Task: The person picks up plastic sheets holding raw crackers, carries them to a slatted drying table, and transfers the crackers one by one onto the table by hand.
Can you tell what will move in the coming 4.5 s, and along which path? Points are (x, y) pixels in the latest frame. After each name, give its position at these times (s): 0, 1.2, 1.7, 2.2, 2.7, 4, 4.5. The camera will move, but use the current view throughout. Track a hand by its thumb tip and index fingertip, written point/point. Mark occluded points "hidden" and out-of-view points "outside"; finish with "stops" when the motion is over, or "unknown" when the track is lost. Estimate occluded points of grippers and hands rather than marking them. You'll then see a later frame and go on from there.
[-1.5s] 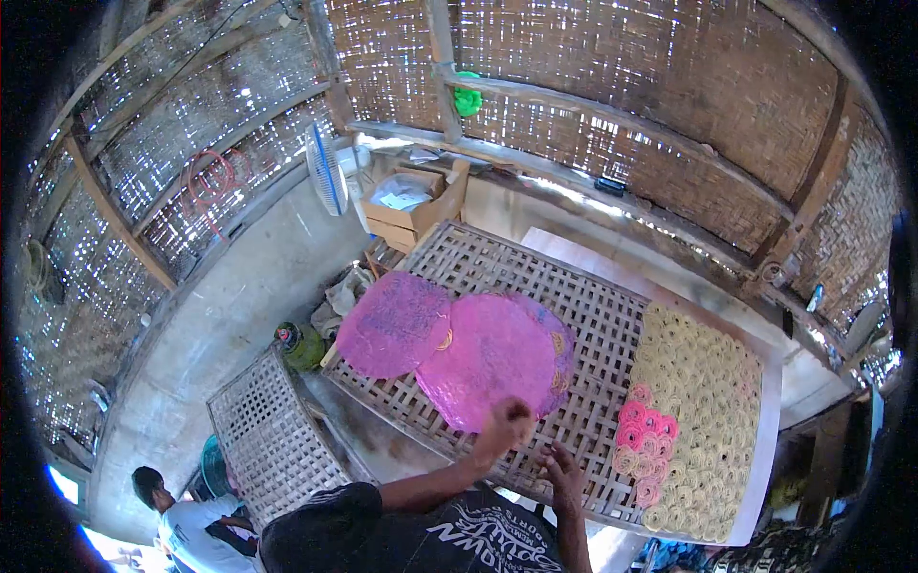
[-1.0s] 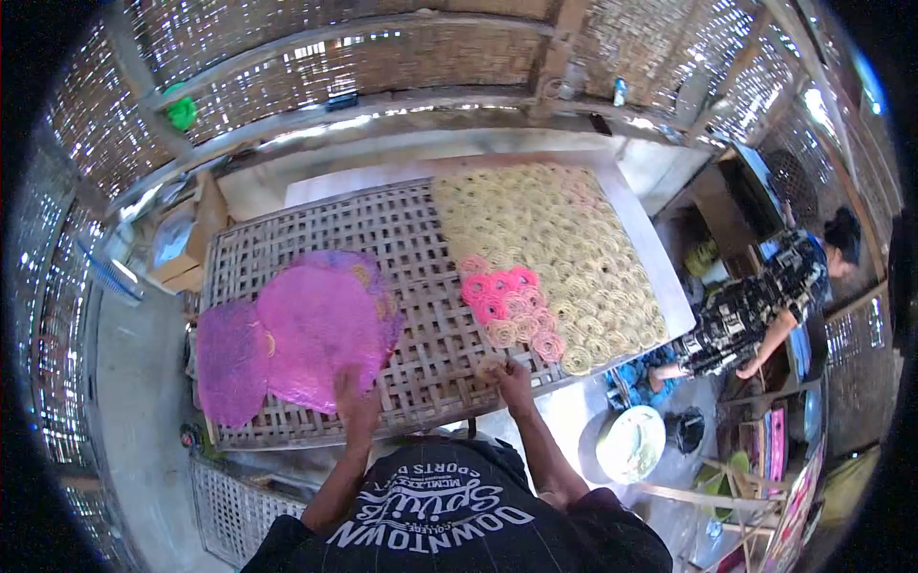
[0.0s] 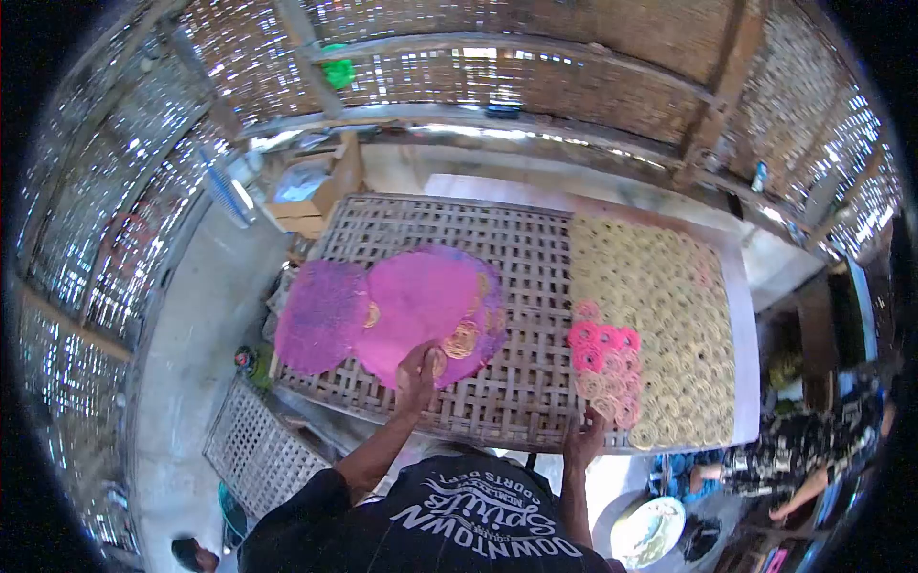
pink round plastic sheet: (419, 315) (463, 321) (456, 332) (387, 311) (344, 324) (370, 291) (373, 206)
raw spiral cracker: (459, 342) (391, 356) (542, 403) (582, 413) stops
left hand: (432, 352)/(431, 345) (396, 318)/(395, 307) (387, 308)/(386, 305) (309, 294)/(309, 292) (279, 329)/(272, 327) (282, 317)/(274, 293) (236, 316)/(241, 312)
right hand: (576, 414)/(588, 411) (398, 338)/(402, 325) (545, 397)/(548, 396) (567, 417)/(584, 416) (540, 416)/(555, 416) (360, 295)/(362, 289) (319, 253)/(315, 230)

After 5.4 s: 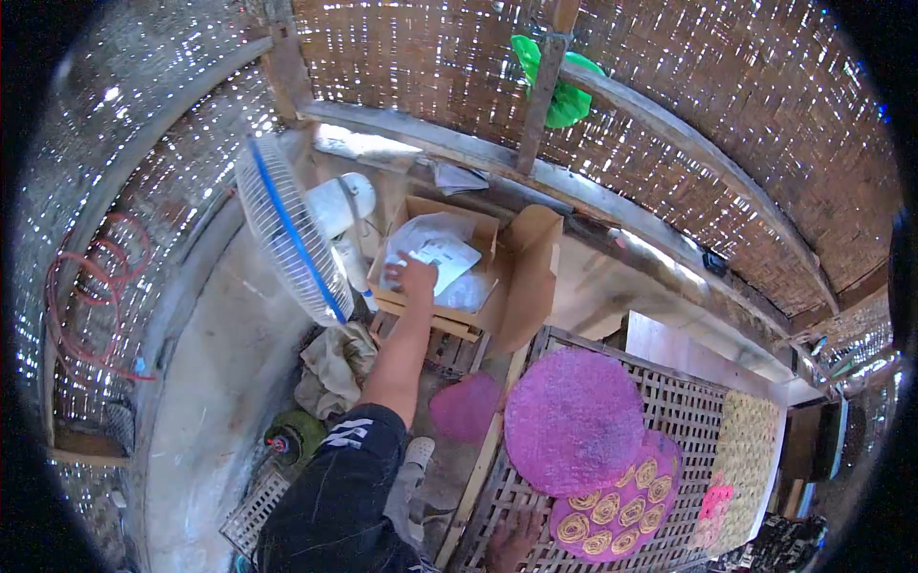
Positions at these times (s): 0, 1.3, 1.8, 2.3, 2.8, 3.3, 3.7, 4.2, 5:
yellow spiral cracker: (651, 519) (651, 519) (651, 519) (654, 520) (678, 557) (693, 549) (704, 549) (711, 552) (711, 552)
yellow spiral cracker: (660, 488) (660, 488) (660, 488) (660, 488) (660, 488) (660, 488) (662, 486) (685, 526) (697, 552)
left hand: (434, 266)/(396, 253) (479, 501)/(477, 496) (635, 554)/(638, 542) (649, 516)/(650, 508) (676, 560)/(679, 553) (654, 485)/(662, 471) (656, 482)/(662, 473) (682, 529)/(686, 519) (635, 508)/(641, 501)
right hand: (501, 521)/(521, 507) (538, 555)/(541, 554) outside outside outside (692, 553)/(694, 546) (707, 551)/(712, 548) (683, 550)/(677, 547) (700, 553)/(704, 551)

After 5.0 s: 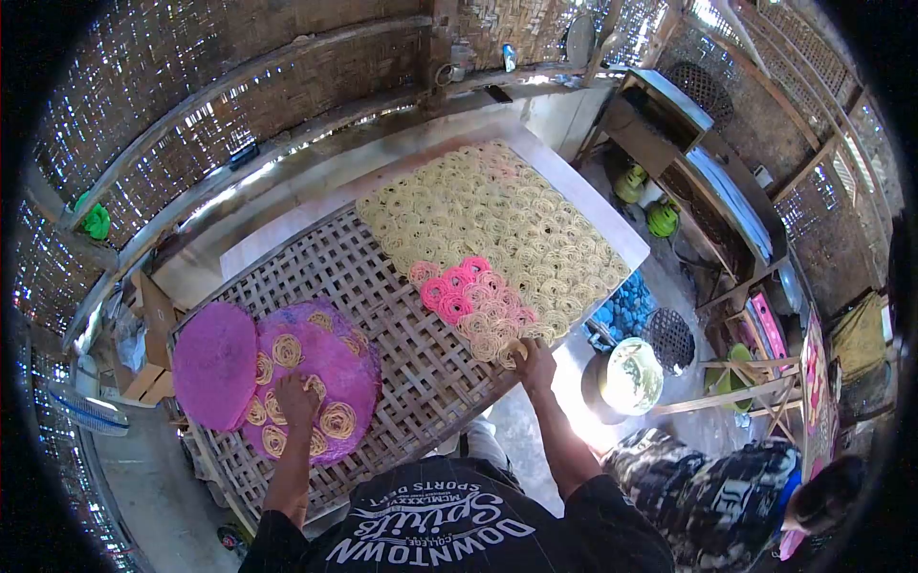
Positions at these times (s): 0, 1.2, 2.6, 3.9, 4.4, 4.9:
yellow spiral cracker: (311, 388) (496, 370) hidden hidden hidden hidden
yellow spiral cracker: (337, 420) (341, 423) (345, 214) (340, 210) (340, 210) hidden
yellow spiral cracker: (287, 350) (287, 350) (291, 348) (345, 226) (345, 226) hidden
yellow spiral cracker: (262, 368) (262, 368) (262, 368) (237, 393) (317, 314) (327, 226)
yellow spiral cracker: (277, 407) (277, 407) (277, 407) (277, 407) (275, 409) (256, 435)
left hand: (308, 387)/(302, 378) (338, 421)/(333, 414) (290, 346)/(274, 329) (236, 356)/(231, 360) (275, 373)/(269, 377) (250, 408)/(246, 415)
right hand: (517, 350)/(524, 342) (502, 367)/(512, 357) (349, 210)/(348, 199) (338, 282)/(336, 273) (308, 305)/(311, 308) (330, 222)/(327, 212)

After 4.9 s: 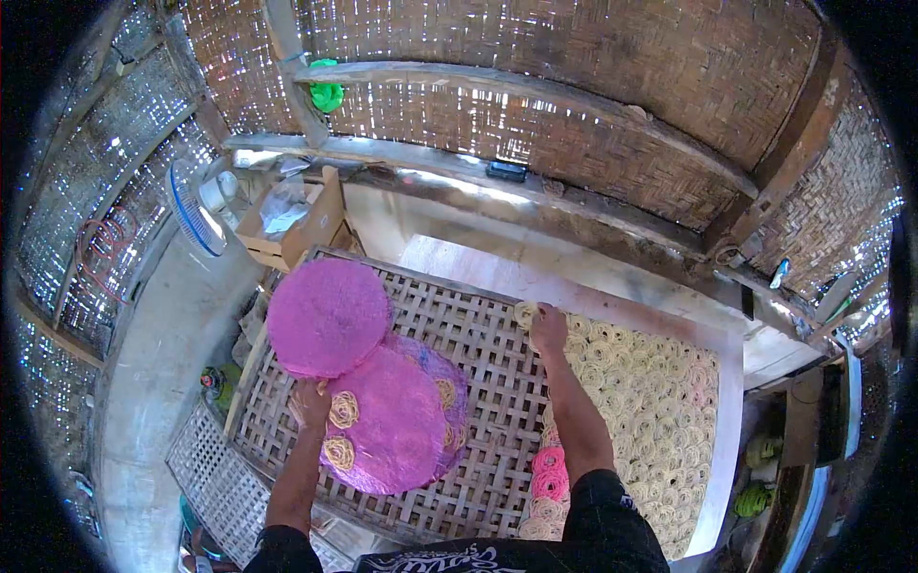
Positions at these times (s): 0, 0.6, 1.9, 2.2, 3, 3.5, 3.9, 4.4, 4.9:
yellow spiral cracker: (304, 407) (397, 432) (539, 367) (539, 367) (539, 367) (539, 367) (539, 367) hidden hidden
yellow spiral cracker: (343, 410) (343, 410) (491, 370) (517, 337) (517, 339) (517, 339) (517, 339) hidden hidden
yellow spiral cracker: (313, 421) (313, 421) (314, 419) (316, 419) (472, 402) (511, 362) stops
yellow spiral cracker: (337, 453) (337, 453) (337, 453) (337, 453) (337, 453) (342, 454) (463, 444) (538, 384) (537, 386)
left hand: (322, 384)/(314, 383) (370, 412)/(373, 410) (328, 433)/(320, 411) (313, 429)/(305, 409) (345, 449)/(335, 431) (343, 456)/(335, 441) (436, 494)/(435, 465) (404, 481)/(402, 458) (389, 465)/(390, 452)
right hand: (533, 314)/(539, 303) (413, 429)/(411, 426) (490, 372)/(491, 368) (521, 336)/(527, 327) (476, 394)/(475, 395) (504, 378)/(512, 367) (471, 442)/(467, 444) (539, 388)/(553, 374) (493, 446)/(503, 434)

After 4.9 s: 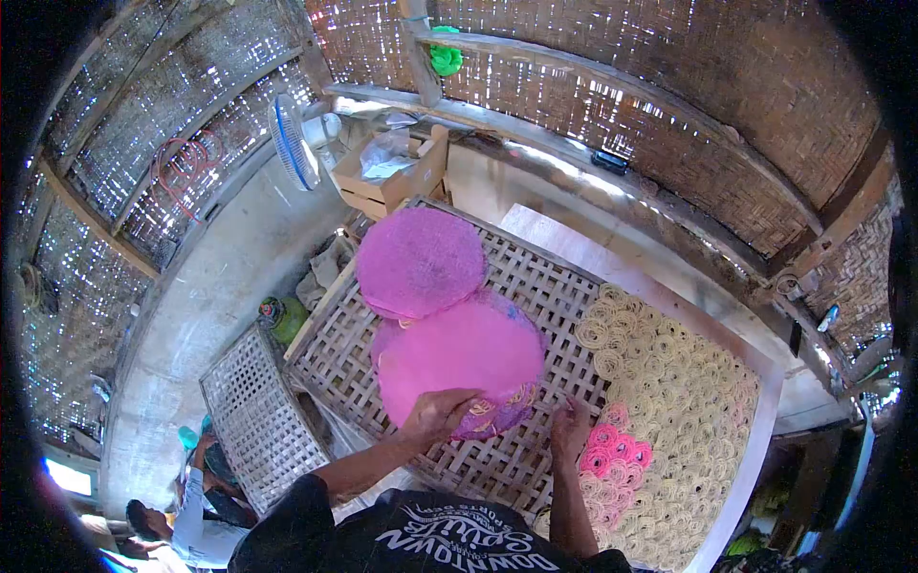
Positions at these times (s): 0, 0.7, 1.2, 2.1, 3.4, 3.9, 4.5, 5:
pink round plastic sheet: (459, 365) (404, 240) (404, 269) stops
yellow spiral cracker: hidden (497, 355) (496, 354) (574, 348) (586, 350) (586, 350) hidden hidden
yellow spiral cracker: hidden (465, 336) (465, 336) (471, 337) (597, 382) (595, 384) hidden hidden
yellow spiral cracker: hidden (483, 394) (483, 394) (483, 394) (484, 395) (495, 429) (570, 374) (573, 375)
yellow spiral cracker: hidden (440, 372) (440, 372) (440, 372) (440, 372) (440, 372) (441, 376) (441, 413)
left hand: (472, 403)/(476, 391) (337, 258)/(342, 255) (356, 302)/(344, 290) (468, 338)/(476, 322) (478, 394)/(490, 376) (485, 430)/(499, 415) (435, 374)/(450, 359) (440, 405)/(445, 394)
right hand: (559, 410)/(570, 400) (510, 431)/(523, 422) (487, 364)/(494, 359) (584, 340)/(581, 344) (601, 380)/(614, 380) (508, 411)/(492, 417) (575, 372)/(586, 365) (477, 409)/(478, 412)

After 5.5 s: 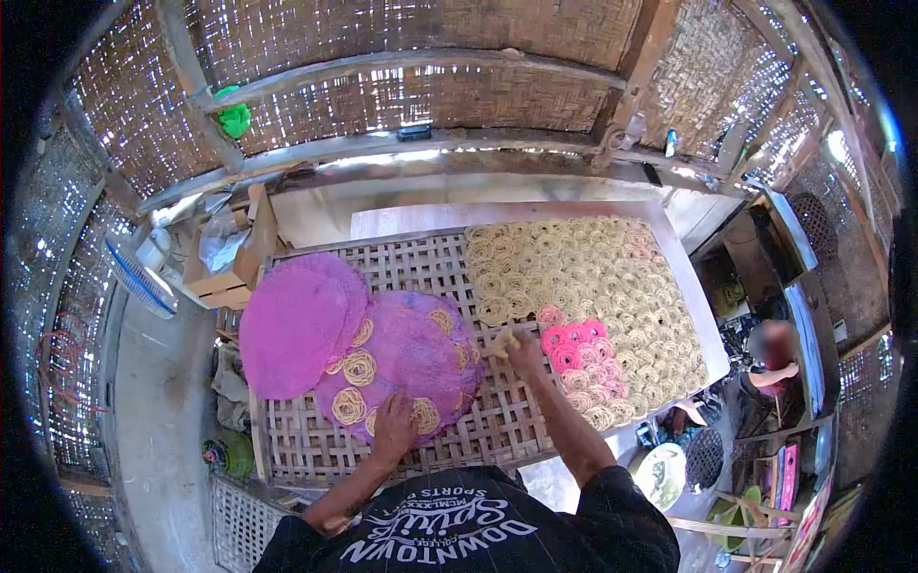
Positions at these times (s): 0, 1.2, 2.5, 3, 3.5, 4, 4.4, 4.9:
yellow spiral cracker: (503, 344) (495, 314) hidden hidden hidden hidden hidden hidden
yellow spiral cracker: (422, 415) (500, 339) (504, 332) (504, 332) (504, 332) (504, 332) hidden hidden
yellow spiral cracker: (359, 368) (359, 368) (359, 368) (360, 371) (361, 395) (497, 364) (509, 355) (512, 356)
yellow spiral cracker: (361, 332) (363, 331) (444, 367) (527, 348) stops
yellow spiral cracker: (374, 423) (374, 423) (374, 423) (374, 423) (374, 423) (374, 423) (385, 427) (468, 416)
left hand: (415, 418)/(411, 399) (372, 349)/(366, 331) (433, 359)/(435, 359) (368, 373)/(370, 354) (370, 397)/(371, 383) (377, 425)/(380, 407) (379, 432)/(382, 416) (412, 435)/(412, 414)
right hand: (504, 344)/(506, 337) (505, 339)/(507, 329) (453, 369)/(448, 366) (528, 344)/(537, 336) (466, 392)/(470, 388) (496, 367)/(498, 363) (508, 356)/(523, 343) (475, 404)/(465, 409)

